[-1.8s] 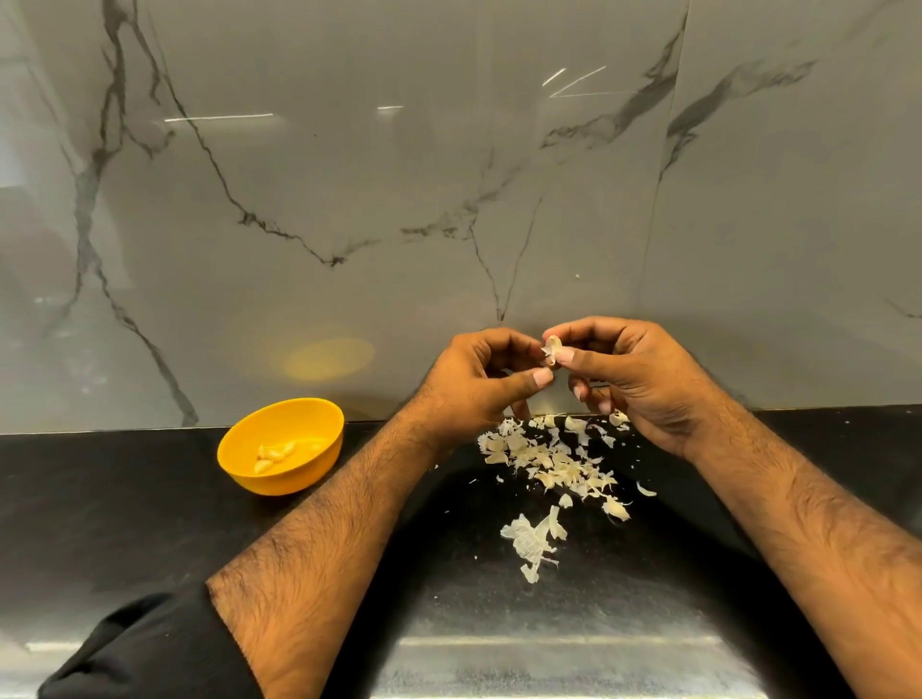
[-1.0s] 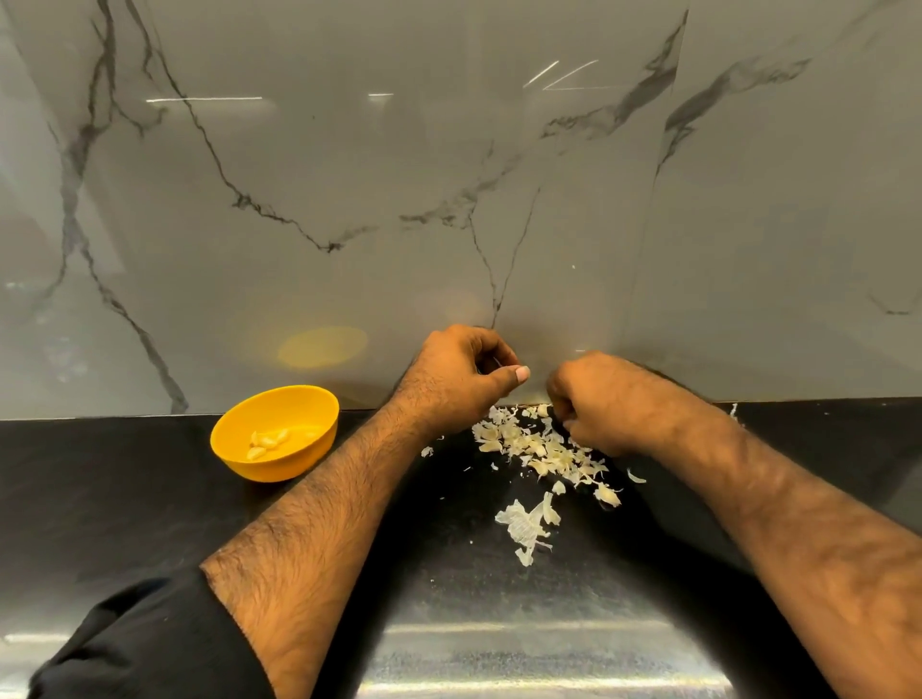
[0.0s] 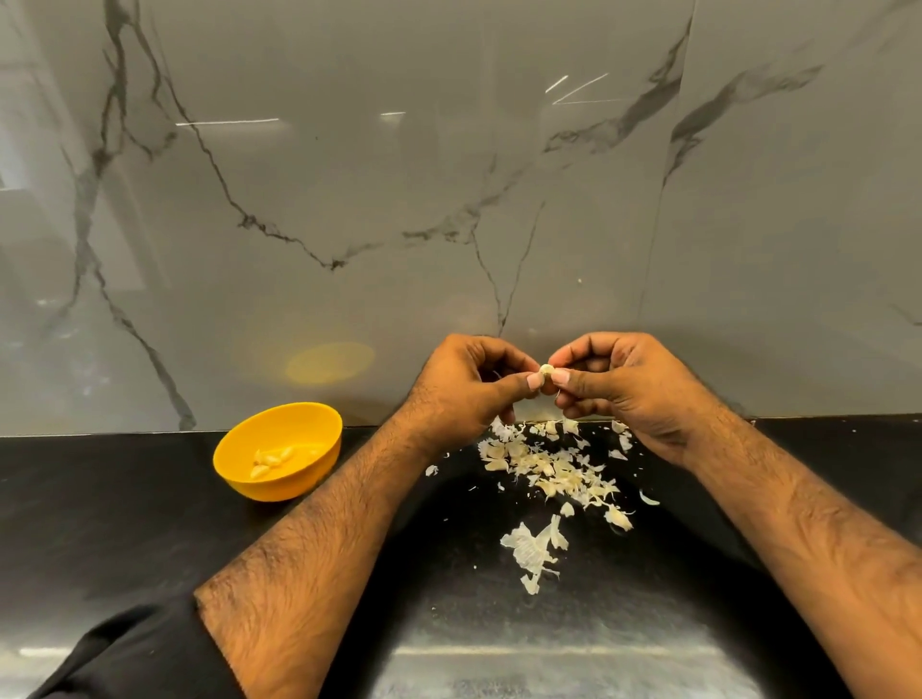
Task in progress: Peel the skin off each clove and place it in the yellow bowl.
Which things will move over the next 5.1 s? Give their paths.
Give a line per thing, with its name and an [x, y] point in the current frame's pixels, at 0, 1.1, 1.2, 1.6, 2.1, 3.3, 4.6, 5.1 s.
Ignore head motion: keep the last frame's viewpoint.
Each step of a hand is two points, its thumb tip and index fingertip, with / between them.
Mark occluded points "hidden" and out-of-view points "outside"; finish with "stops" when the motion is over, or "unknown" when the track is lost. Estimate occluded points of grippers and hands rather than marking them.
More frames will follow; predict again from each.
left hand: [534, 378]/[532, 376] [531, 380]/[524, 387] [529, 385]/[527, 390] [536, 384]/[530, 372] [530, 385]/[531, 380] [544, 390]/[536, 380] [525, 368]/[523, 357] [529, 370]/[533, 361]
right hand: [560, 382]/[554, 370] [541, 382]/[541, 391] [542, 385]/[541, 397] [558, 374]/[549, 384] [555, 381]/[550, 393] [563, 373]/[558, 386] [566, 411]/[568, 416] [559, 366]/[549, 364]

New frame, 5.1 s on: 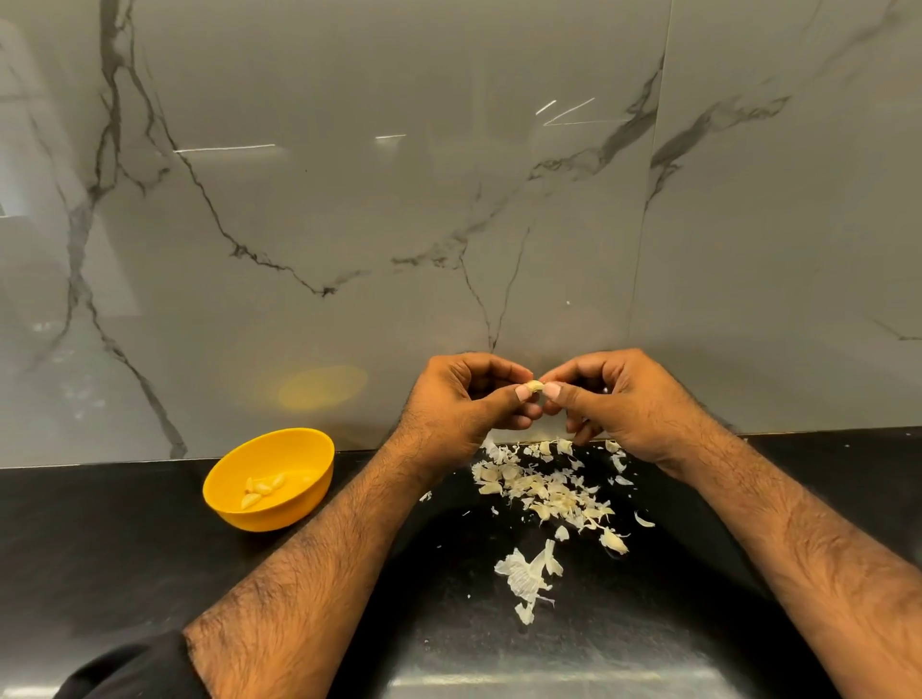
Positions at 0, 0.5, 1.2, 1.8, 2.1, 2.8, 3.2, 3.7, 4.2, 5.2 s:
left hand: [520, 392]/[525, 382] [520, 395]/[524, 388] [518, 394]/[524, 399] [518, 396]/[524, 403] [514, 404]/[508, 393] [538, 399]/[535, 387] [530, 402]/[527, 392] [538, 411]/[536, 395] [524, 386]/[521, 386] [524, 391]/[524, 379]
right hand: [549, 387]/[540, 385] [546, 388]/[543, 395] [546, 395]/[547, 405] [555, 398]/[546, 403] [559, 385]/[551, 401] [551, 394]/[541, 410] [544, 392]/[544, 396] [544, 397]/[546, 404] [553, 395]/[550, 402] [554, 388]/[554, 391]

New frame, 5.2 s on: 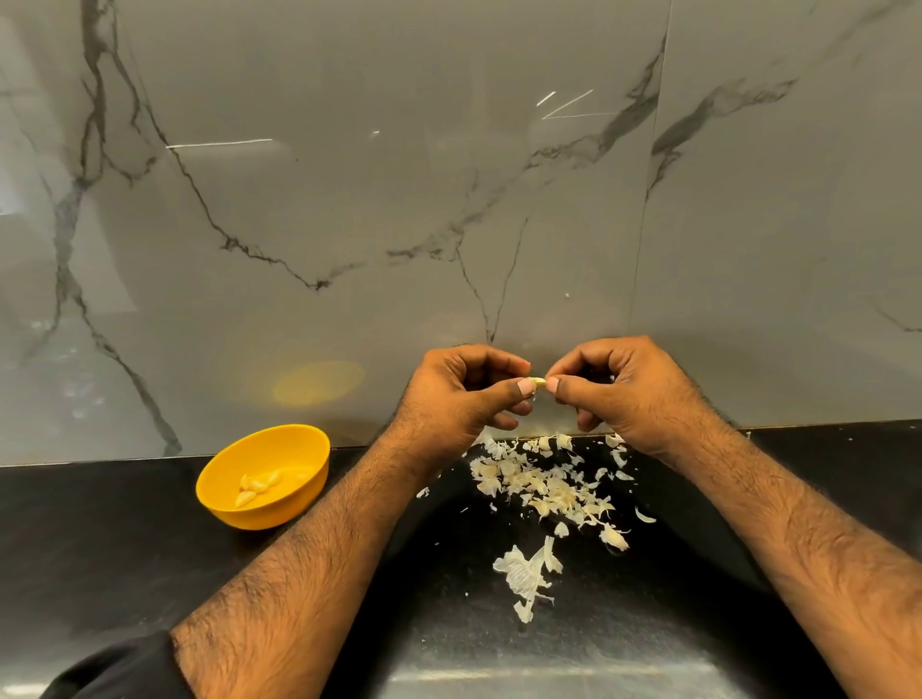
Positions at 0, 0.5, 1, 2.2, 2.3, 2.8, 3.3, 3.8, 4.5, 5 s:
garlic clove: [536, 380] [533, 382] [534, 388] [537, 393] [534, 385] [531, 388] [529, 396] [532, 401] [521, 365] [527, 375]
left hand: [522, 385]/[522, 373] [521, 389]/[521, 377] [523, 396]/[523, 386] [534, 397]/[534, 384] [526, 392]/[526, 378] [525, 396]/[523, 383] [526, 398]/[524, 393] [525, 405]/[527, 403] [516, 375]/[514, 366] [520, 388]/[514, 373]
right hand: [553, 382]/[553, 385] [546, 377]/[544, 385] [536, 385]/[537, 394] [537, 389]/[544, 397] [548, 386]/[548, 396] [539, 386]/[534, 392] [538, 396]/[529, 400] [539, 400]/[530, 412] [545, 428]/[543, 432] [544, 386]/[539, 394]

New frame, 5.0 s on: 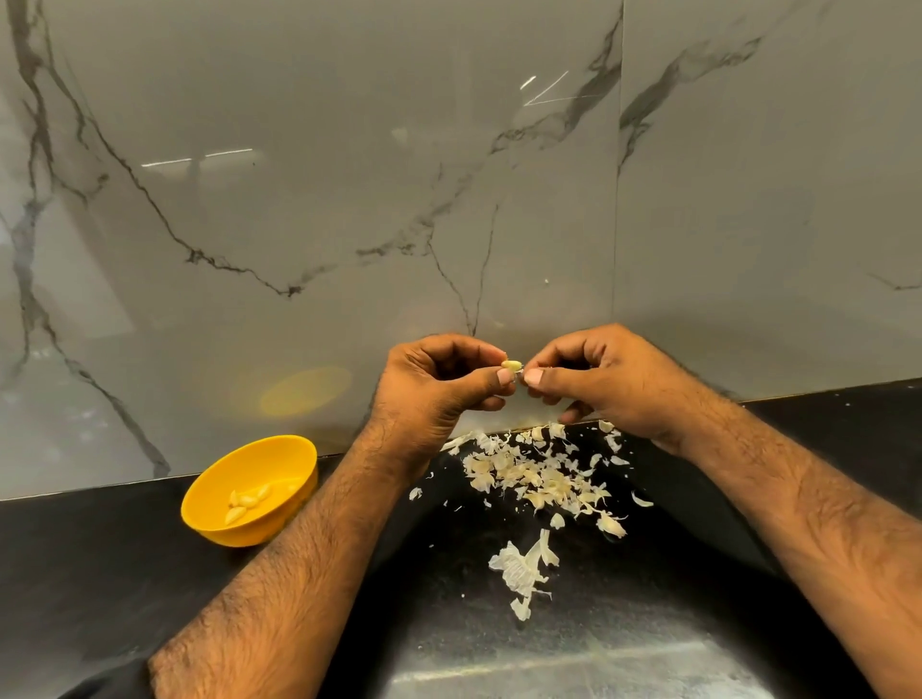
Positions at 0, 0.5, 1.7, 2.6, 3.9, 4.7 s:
garlic clove: [511, 366] [522, 374] [524, 377] [524, 394] [519, 384] [520, 387]
left hand: [505, 380]/[498, 365] [515, 387]/[510, 375] [512, 383]/[511, 367] [516, 394]/[515, 377] [509, 398]/[504, 385] [517, 388]/[513, 384]
right hand: [529, 376]/[525, 384] [532, 374]/[530, 377] [536, 382]/[536, 381] [526, 409]/[533, 416] [532, 381]/[530, 386] [527, 380]/[522, 395]

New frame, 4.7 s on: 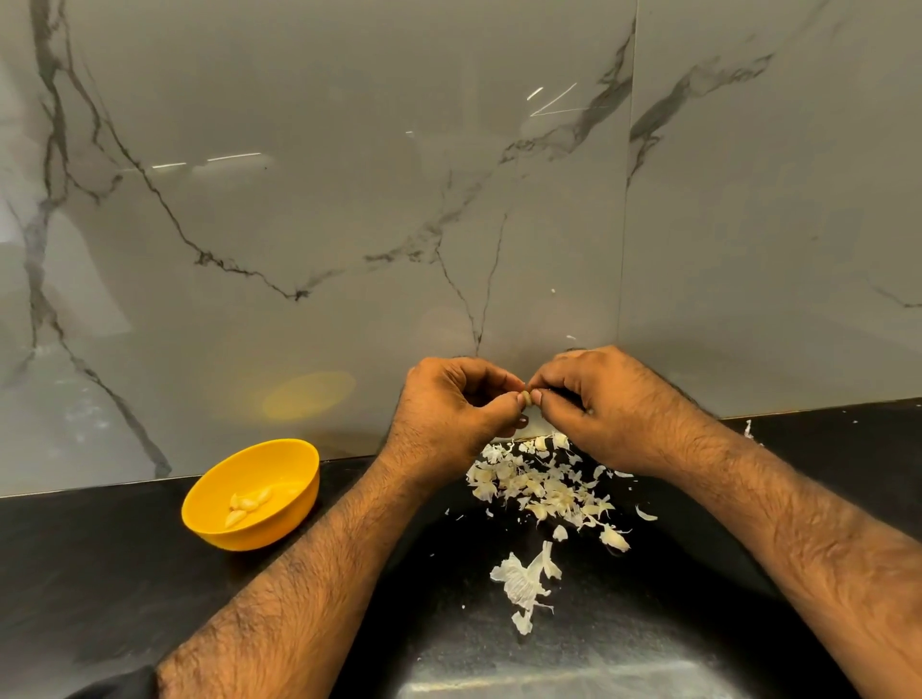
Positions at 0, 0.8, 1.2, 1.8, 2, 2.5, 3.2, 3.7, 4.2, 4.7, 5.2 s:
garlic clove: [524, 396] [521, 384] [523, 392] [520, 370] [524, 370] [526, 369] [519, 378] [518, 394] [521, 384] [519, 370] [523, 369]
left hand: [522, 397]/[517, 393] [514, 389]/[508, 382] [517, 393]/[512, 389] [504, 379]/[504, 367] [510, 385]/[508, 370] [514, 381]/[512, 369] [515, 389]/[510, 371] [511, 396]/[518, 387] [509, 388]/[518, 376] [508, 374]/[509, 367] [509, 373]/[512, 371]
right hand: [532, 389]/[526, 404] [532, 377]/[526, 388] [527, 388]/[527, 398] [540, 372]/[538, 384] [531, 379]/[524, 375] [540, 373]/[533, 365] [531, 375]/[520, 383] [530, 386]/[528, 398] [541, 367]/[537, 380] [534, 376]/[527, 373] [536, 371]/[527, 370]

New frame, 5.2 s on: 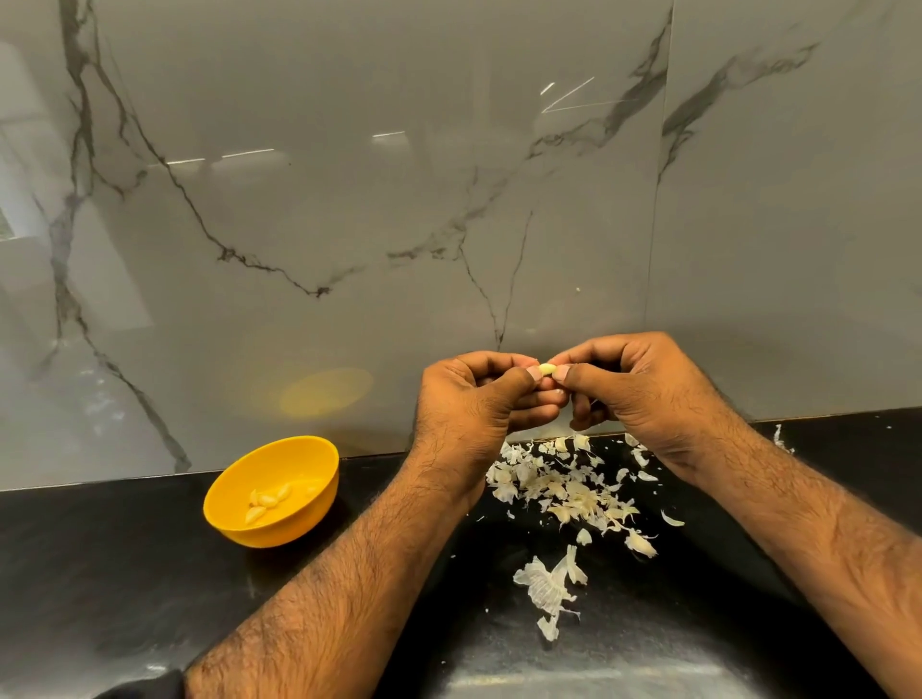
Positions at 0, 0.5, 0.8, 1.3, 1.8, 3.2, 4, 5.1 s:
garlic clove: [546, 369] [548, 373] [552, 373] [550, 363] [549, 362] [545, 391] [538, 370] hidden
left hand: [532, 373]/[534, 371] [536, 376]/[536, 373] [541, 379]/[541, 375] [540, 373]/[540, 364] [538, 378]/[535, 364] [543, 386]/[540, 380] [533, 386]/[518, 362] [327, 384]/[304, 393]
right hand: [560, 371]/[550, 370] [562, 375]/[546, 374] [562, 370]/[551, 375] [567, 362]/[552, 360] [570, 368]/[556, 360] [553, 388]/[547, 394] [573, 400]/[581, 410] [391, 433]/[403, 429]

